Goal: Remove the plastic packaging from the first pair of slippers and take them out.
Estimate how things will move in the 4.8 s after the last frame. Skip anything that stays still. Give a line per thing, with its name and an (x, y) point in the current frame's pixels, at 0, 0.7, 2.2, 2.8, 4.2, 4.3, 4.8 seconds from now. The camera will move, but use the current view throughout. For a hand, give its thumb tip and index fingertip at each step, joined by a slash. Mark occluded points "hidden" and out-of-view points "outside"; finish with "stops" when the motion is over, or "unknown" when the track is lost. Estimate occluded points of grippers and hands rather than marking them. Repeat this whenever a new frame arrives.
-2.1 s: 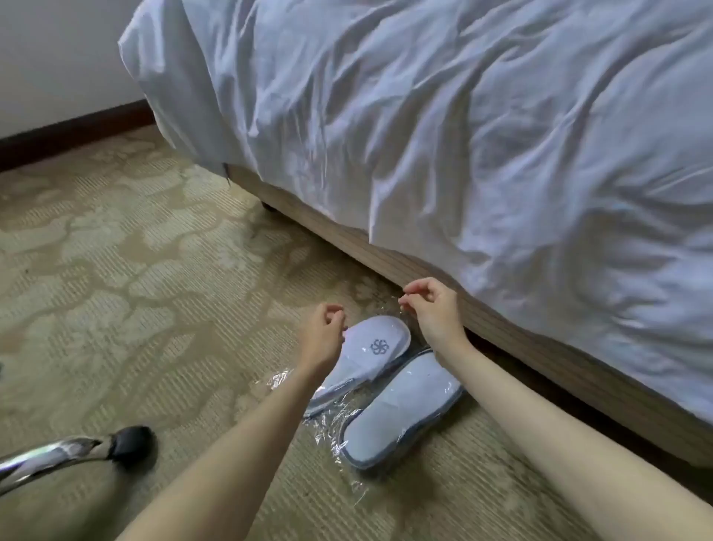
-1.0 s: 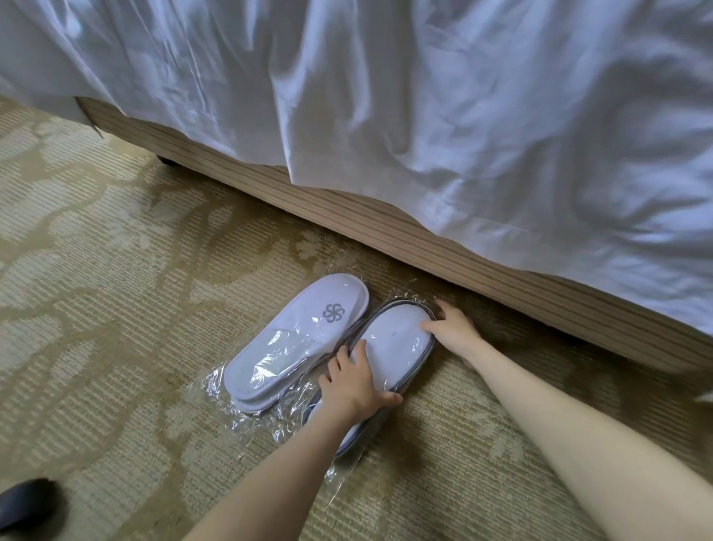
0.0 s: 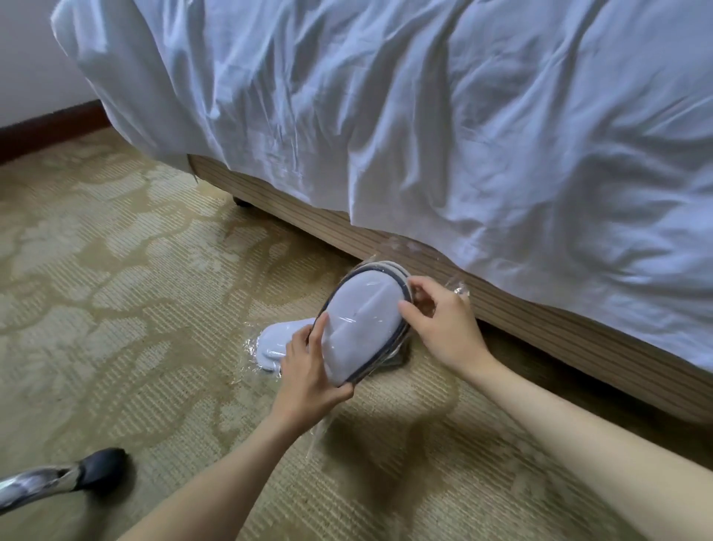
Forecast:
white slipper with grey trim: (354, 329) (306, 292) (330, 272) (333, 281) (339, 300) (338, 305) (370, 312)
white slipper with grey trim: hidden hidden hidden (329, 315) (331, 334) (331, 341) (354, 338)
clear plastic wrapper: (356, 329) (308, 291) (323, 268) (320, 278) (250, 294) (238, 303) (187, 356)
left hand: (354, 385)/(326, 310) (298, 342)/(281, 268) (285, 286)/(304, 287) (289, 305)/(295, 310) (272, 317)/(278, 312) (259, 324)/(262, 319) (219, 372)/(222, 362)
right hand: (400, 301)/(397, 287) (389, 250)/(382, 240) (384, 269)/(390, 252) (387, 282)/(391, 268) (395, 293)/(398, 283) (394, 296)/(396, 285) (422, 313)/(429, 307)

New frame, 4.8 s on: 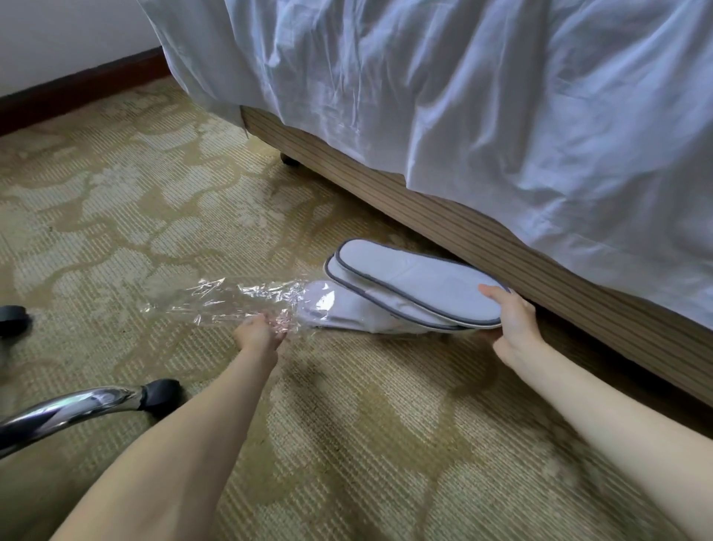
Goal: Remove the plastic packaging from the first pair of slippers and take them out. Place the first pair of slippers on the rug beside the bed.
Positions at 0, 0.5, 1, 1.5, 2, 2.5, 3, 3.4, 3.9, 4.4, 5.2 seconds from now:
white slipper with grey trim: (421, 281) (406, 284) (408, 306) (419, 381) (422, 359) (397, 343) (394, 316) (371, 321) (387, 325) (444, 334) outside
white slipper with grey trim: (399, 306) (387, 309) (398, 342) (431, 415) (429, 392) (412, 373) (415, 352) (437, 341) (440, 345) (487, 380) outside
clear plastic wrapper: (243, 305) (262, 323) (277, 339) stops
left hand: (265, 324)/(268, 315) (308, 328)/(323, 349) (377, 305)/(397, 288) (410, 395)/(440, 331) (408, 359)/(429, 316) (386, 321)/(386, 295) (377, 297)/(377, 266) (358, 294)/(362, 267) (382, 300)/(389, 291) (473, 311)/(468, 293) outside
right hand: (474, 288)/(481, 283) (452, 288)/(456, 285) (460, 291)/(456, 280) (456, 325)/(439, 316) (446, 300)/(442, 304) (434, 320)/(417, 303) (435, 306)/(423, 293) (473, 282)/(470, 275) (470, 298)/(472, 294) (547, 325)/(542, 331) outside

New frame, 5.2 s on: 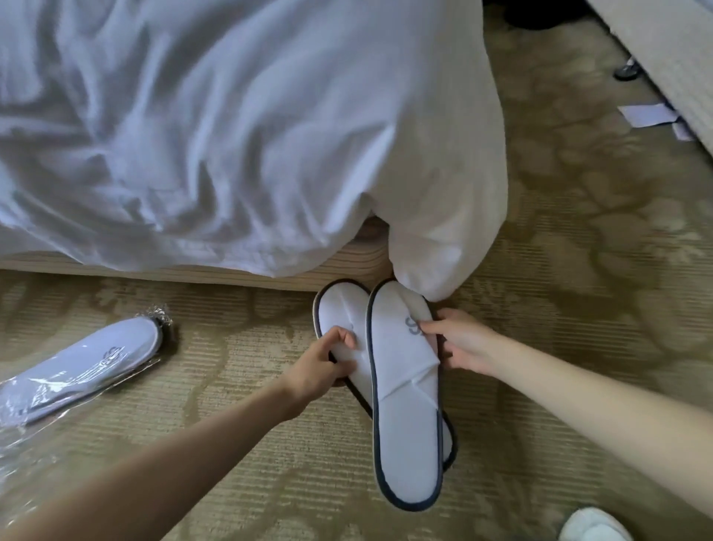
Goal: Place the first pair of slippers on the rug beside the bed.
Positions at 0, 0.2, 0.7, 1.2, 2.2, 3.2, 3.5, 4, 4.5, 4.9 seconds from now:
white slipper with grey trim: (362, 363) (411, 374) (525, 340) (535, 237) (484, 91) (450, 114) (450, 111) (447, 113) (444, 117) (449, 127)
white slipper with grey trim: (405, 390) (446, 396) (545, 341) (558, 255) (504, 123) (449, 148) (448, 143) (444, 155) (445, 163) (444, 164)
left hand: (351, 365)/(353, 352) (395, 376)/(403, 363) (502, 329)/(511, 313) (533, 222)/(513, 181) (484, 68)/(485, 71) (453, 99)/(458, 98) (450, 116)/(448, 113) (456, 160)/(454, 135) (450, 165)/(456, 146) (450, 166)/(454, 146)
right hand: (411, 325)/(416, 319) (440, 326)/(446, 311) (534, 281)/(528, 275) (581, 205)/(578, 205) (543, 98)/(548, 98) (478, 144)/(479, 153) (481, 133)/(499, 142) (474, 132)/(464, 107) (468, 136)/(461, 113) (477, 144)/(469, 121)

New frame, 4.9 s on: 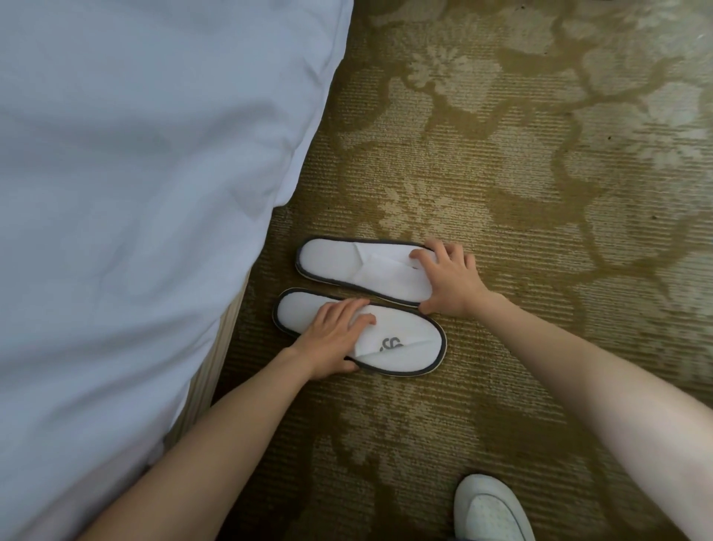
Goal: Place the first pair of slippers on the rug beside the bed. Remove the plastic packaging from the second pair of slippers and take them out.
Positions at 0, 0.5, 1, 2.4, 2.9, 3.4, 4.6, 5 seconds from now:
white slipper with grey trim: (372, 269) (373, 270) (376, 271) (369, 294) (369, 294) (369, 294) hidden hidden
white slipper with grey trim: (360, 332) (361, 334) (364, 334) (356, 370) (356, 370) (356, 370) hidden hidden
right hand: (419, 308)/(414, 252) (429, 307)/(417, 253) (448, 283)/(433, 246) unknown

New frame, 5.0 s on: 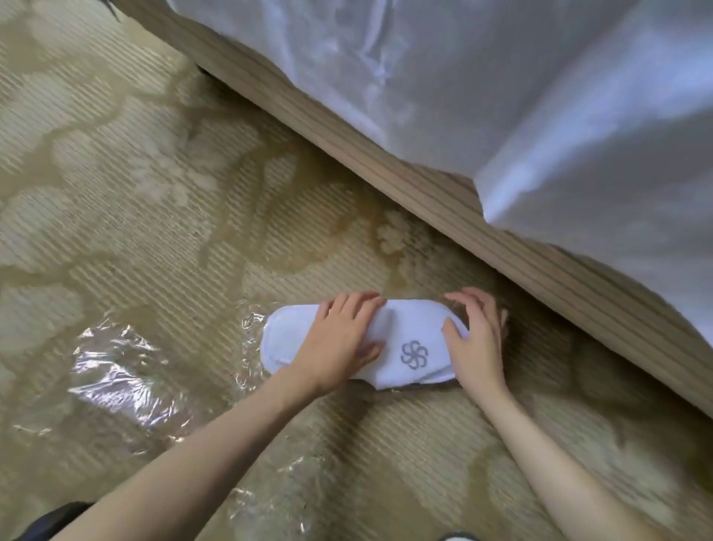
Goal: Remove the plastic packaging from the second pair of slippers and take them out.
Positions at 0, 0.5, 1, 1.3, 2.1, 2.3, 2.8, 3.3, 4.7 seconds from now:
all-white slipper with flower logo: (365, 341) (369, 341) (357, 348) (345, 337) (352, 338) (353, 343) (349, 356) (340, 355) (331, 301)
clear plastic wrapper: (359, 341) (367, 342) (357, 351) (348, 342) (351, 342) (351, 347) (342, 356) (337, 359) (302, 281)
left hand: (381, 345)/(381, 298) (396, 386)/(407, 305) (353, 403)/(380, 313) (332, 387)/(364, 299) (346, 385)/(366, 289) (344, 391)/(373, 292) (343, 402)/(384, 306) (339, 397)/(383, 310) (282, 313)/(297, 305)
right hand: (448, 327)/(446, 301) (470, 341)/(477, 332) (466, 337)/(462, 340) (460, 330)/(471, 335) (446, 337)/(432, 333) (438, 354)/(429, 318) (424, 351)/(409, 326) (427, 327)/(401, 319) (386, 360)/(376, 324)

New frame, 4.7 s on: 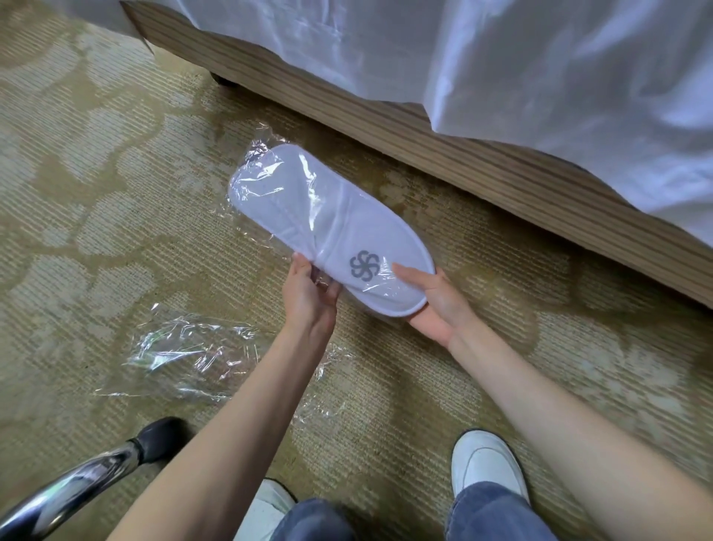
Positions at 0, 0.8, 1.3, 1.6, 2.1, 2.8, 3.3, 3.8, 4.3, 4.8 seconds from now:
all-white slipper with flower logo: (336, 229) (382, 250) (382, 253) (392, 266) (410, 256) (406, 250) (383, 244) (350, 250) (351, 228) (307, 52)
all-white slipper with flower logo: hidden (328, 241) (332, 249) (338, 259) (356, 242) (349, 234) (334, 231) (316, 243) (303, 225) (136, 156)
clear plastic wrapper: (312, 214) (272, 178) (248, 188) (258, 188) (234, 223) (242, 256) stops
left hand: (303, 254)/(314, 244) (301, 217)/(331, 219) (289, 227)/(304, 221) (272, 225)/(281, 221) (267, 244)/(269, 247) (328, 245)/(351, 252) (342, 247)/(375, 239) (324, 241)/(378, 238) (313, 235)/(353, 229) (150, 191)/(151, 190)
right hand: (387, 272)/(380, 255) (420, 284)/(413, 276) (421, 284)/(415, 277) (429, 296)/(421, 291) (442, 293)/(426, 288) (440, 289)/(426, 283) (417, 285)/(424, 258) (391, 293)/(381, 274) (375, 295)/(372, 273) (375, 156)/(371, 115)

